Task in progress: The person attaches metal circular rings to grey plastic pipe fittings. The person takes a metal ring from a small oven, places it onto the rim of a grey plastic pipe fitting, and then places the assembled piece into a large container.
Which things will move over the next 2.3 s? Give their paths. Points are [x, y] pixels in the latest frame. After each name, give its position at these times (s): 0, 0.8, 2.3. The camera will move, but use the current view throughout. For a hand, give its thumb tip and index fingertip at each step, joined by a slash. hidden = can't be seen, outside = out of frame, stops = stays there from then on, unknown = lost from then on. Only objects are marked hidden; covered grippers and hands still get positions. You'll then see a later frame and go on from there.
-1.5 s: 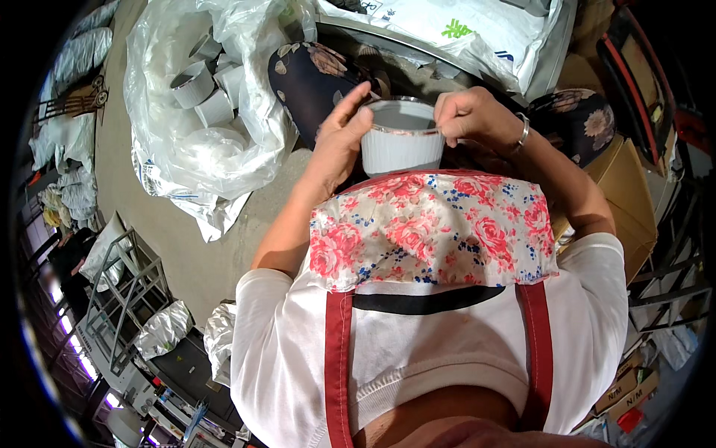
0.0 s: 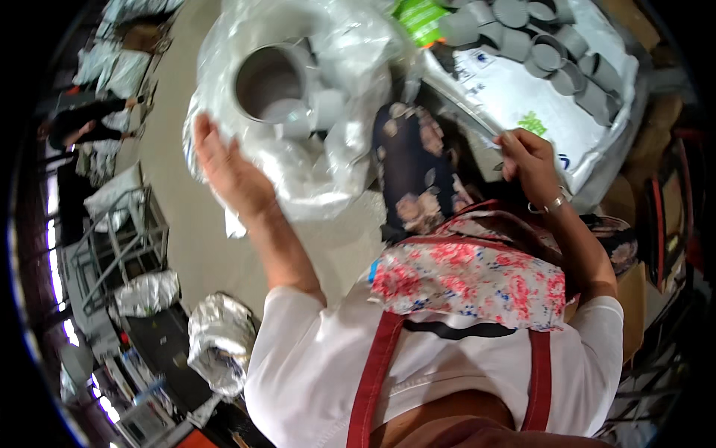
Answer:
grey pipe fitting with metal ring: [272, 84] [287, 92] [287, 92]
grey plastic pipe fitting: hidden outside [550, 52]
left hand: [210, 134]/[204, 120] [514, 82]/[514, 84] [538, 106]/[545, 109]
right hand: [504, 136]/[495, 146] [458, 15]/[465, 6] [553, 63]/[557, 64]

